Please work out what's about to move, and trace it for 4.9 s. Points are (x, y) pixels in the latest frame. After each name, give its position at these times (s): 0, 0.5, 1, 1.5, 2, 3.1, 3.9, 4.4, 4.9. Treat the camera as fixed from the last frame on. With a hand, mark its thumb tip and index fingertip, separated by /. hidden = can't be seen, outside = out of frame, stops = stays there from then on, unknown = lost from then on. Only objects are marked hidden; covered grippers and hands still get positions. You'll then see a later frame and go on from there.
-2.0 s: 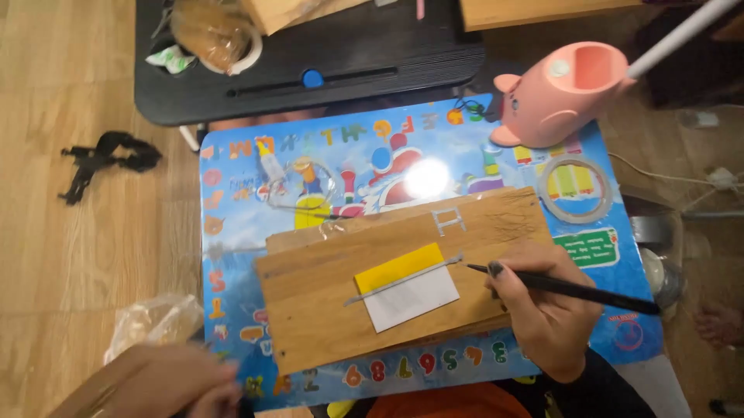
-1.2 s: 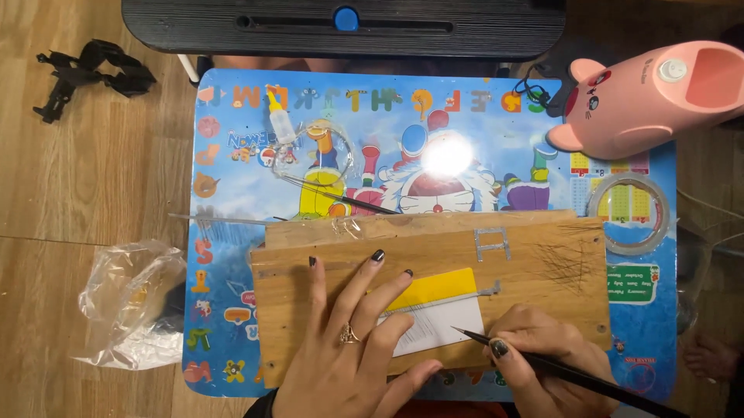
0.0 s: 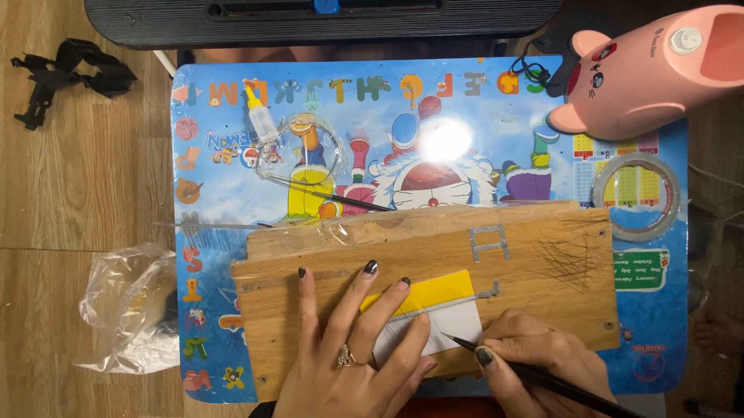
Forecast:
black tweezers: (549, 381) (548, 384) outside outside (737, 387) outside (606, 347) (635, 370) (605, 375)
yellow and white lash card: (423, 315) (424, 316) (439, 323) (434, 320) (433, 317) (436, 320) (436, 328) stops
left hand: (435, 359)/(425, 320) (433, 357)/(428, 320) (442, 365)/(421, 329) (442, 364)/(418, 313) (439, 359)/(415, 312) (437, 363)/(417, 315) (440, 373)/(416, 322) stops
right hand: (485, 350)/(488, 348) (486, 355)/(490, 350) outside/(532, 417) (679, 354)/(683, 349) (680, 330)/(682, 322) (717, 343)/(711, 346) (549, 294)/(553, 290) (567, 313)/(575, 301) (544, 316)/(551, 308)

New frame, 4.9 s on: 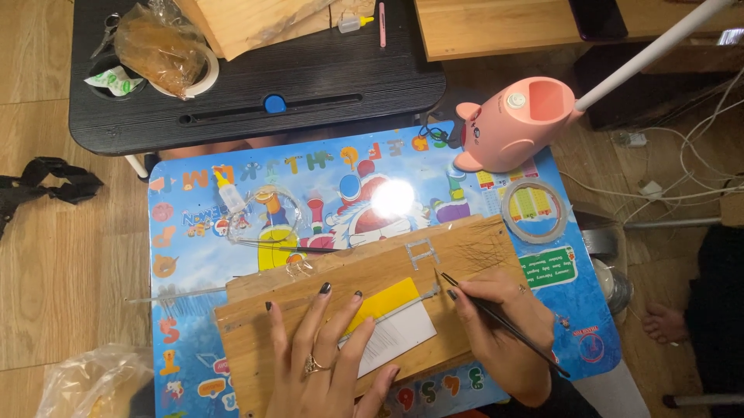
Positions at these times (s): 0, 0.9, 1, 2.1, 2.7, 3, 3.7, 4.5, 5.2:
black tweezers: (503, 324) (524, 335) (509, 334) (463, 346) (466, 350) (468, 355) (478, 358) (624, 355) (603, 323)
left hand: (395, 364)/(370, 325) (395, 363)/(365, 320) (391, 360)/(365, 317) (380, 350)/(379, 318) (381, 348)/(384, 313) (380, 348)/(383, 312) (401, 357)/(382, 306) (398, 356)/(371, 301) (397, 356)/(372, 302)
right hand: (456, 294)/(459, 285) (464, 304)/(466, 299) (454, 310)/(456, 307) (425, 338)/(428, 330) (427, 342)/(424, 332) (431, 344)/(431, 333) (415, 344)/(434, 358) (577, 316)/(584, 307) (548, 295)/(546, 293)

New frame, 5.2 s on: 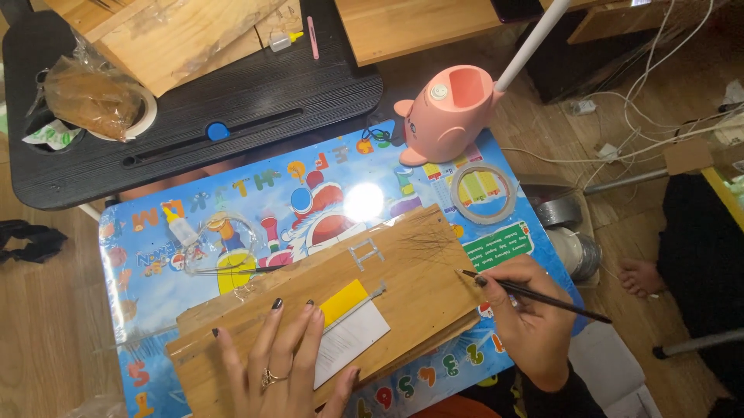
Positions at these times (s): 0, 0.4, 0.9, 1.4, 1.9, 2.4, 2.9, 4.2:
black tweezers: (537, 296) (573, 303) (457, 293) (455, 287) (462, 284) (460, 284) (454, 282) (406, 341)
yellow and white lash card: (341, 332) (339, 334) (332, 337) (326, 337) (324, 333) (329, 331) (330, 331) (324, 324)
left hand: (352, 363)/(317, 316) (353, 366)/(317, 318) (348, 372)/(313, 320) (343, 369)/(309, 323) (342, 366)/(309, 325) (343, 364)/(311, 325) (346, 366)/(314, 323) (336, 353)/(321, 326)
right hand: (485, 278)/(485, 277) (518, 297)/(518, 303) (405, 284)/(405, 282) (404, 276)/(407, 284) (410, 272)/(416, 278) (407, 272)/(412, 282) (402, 271)/(406, 277) (376, 338)/(378, 336)

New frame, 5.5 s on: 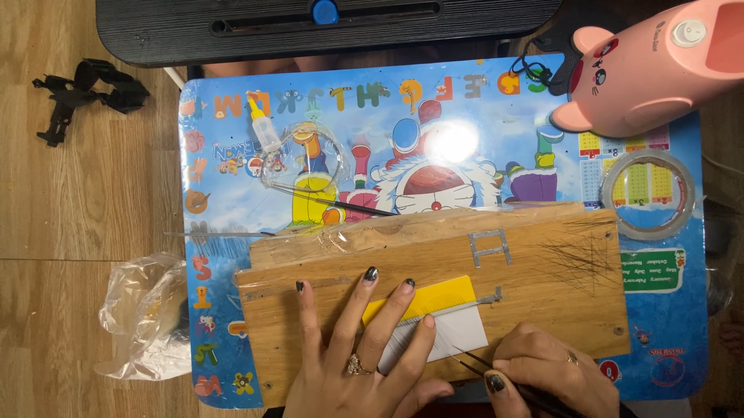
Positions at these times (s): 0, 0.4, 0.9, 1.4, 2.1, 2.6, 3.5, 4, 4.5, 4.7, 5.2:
black tweezers: (535, 398) (564, 404) outside (743, 392) (687, 410) outside outside outside outside (741, 392) outside
yellow and white lash card: (425, 324) (426, 324) (433, 328) (439, 329) (434, 329) (433, 329) (434, 330) (433, 330) (436, 333) stops
left hand: (457, 392)/(429, 323) (465, 397)/(435, 324) (461, 397)/(443, 321) (451, 378)/(428, 310) (450, 379)/(423, 311) (445, 377)/(425, 311) (443, 375)/(423, 311) (442, 376)/(421, 313) (444, 378)/(422, 312) stops
right hand: (489, 373)/(494, 367) (507, 378)/(509, 369) outside (668, 333)/(661, 327) (617, 348)/(619, 338) (619, 357)/(614, 352) (641, 361)/(638, 354) (662, 360)/(655, 356) (667, 352)/(664, 343) (648, 339)/(648, 330) (670, 351)/(674, 349)

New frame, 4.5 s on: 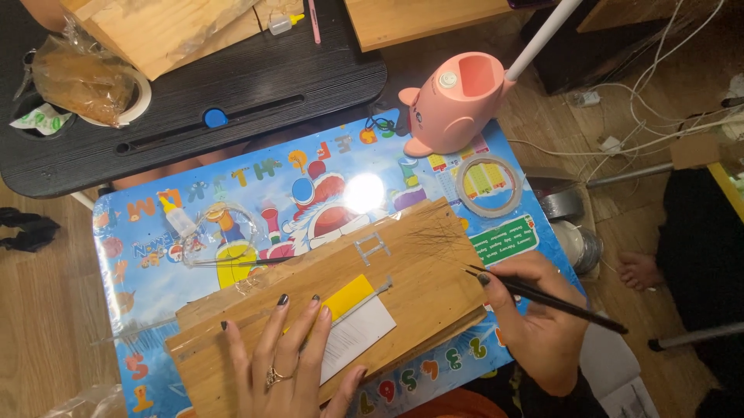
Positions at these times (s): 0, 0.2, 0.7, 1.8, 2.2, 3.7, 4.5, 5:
black tweezers: (546, 300) (538, 284) (545, 266) (467, 271) (429, 324) (456, 266) (453, 325) (433, 322)
yellow and white lash card: (343, 327) (342, 328) (340, 329) (332, 335) (335, 335) (342, 333) (337, 335) (326, 333)
left hand: (362, 364)/(325, 313) (360, 362)/(325, 314) (359, 366)/(324, 314) (355, 371)/(320, 320) (355, 371)/(321, 320) (353, 364)/(316, 319) (338, 368)/(318, 324) (347, 365)/(313, 321)
right hand: (491, 276)/(490, 272) (481, 273)/(481, 267) (486, 272)/(489, 270) (399, 292)/(407, 283) (381, 307)/(392, 291) (405, 259)/(406, 263) (391, 333)/(392, 333) (377, 329)/(382, 329)

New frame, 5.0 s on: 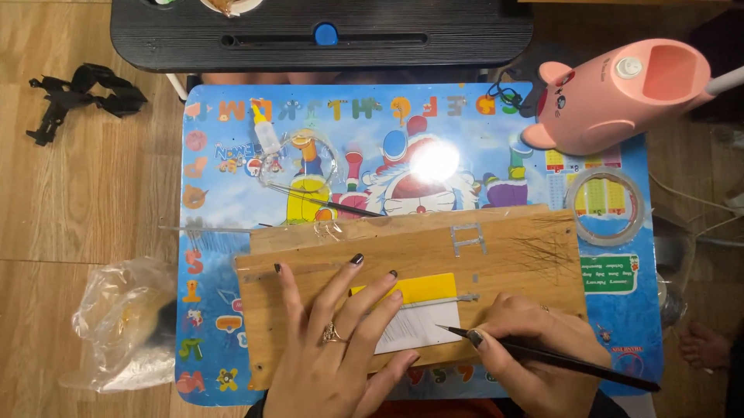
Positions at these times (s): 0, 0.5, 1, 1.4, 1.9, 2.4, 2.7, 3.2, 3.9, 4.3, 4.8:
black tweezers: (549, 358) (528, 336) (522, 340) (522, 339) (534, 340) (542, 412) (670, 374) (668, 346) (692, 341) (712, 374) (591, 301)
left hand: (417, 352)/(398, 296) (411, 341)/(400, 310) (410, 342)/(411, 308) (408, 341)/(413, 304) (411, 340)/(415, 307) (418, 340)/(425, 298) (419, 341)/(407, 291) (418, 344)/(408, 292) (421, 345)/(410, 295) (420, 345)/(411, 297) (419, 351)/(408, 303)
right hand: (475, 336)/(477, 336) (457, 320)/(462, 325) (454, 317)/(458, 325) (453, 320)/(458, 326) (461, 327)/(462, 322) (513, 393)/(524, 385) (608, 326)/(623, 318) (606, 308)/(606, 298) (615, 312)/(610, 315) (638, 315)/(627, 320) (526, 268)/(526, 276)

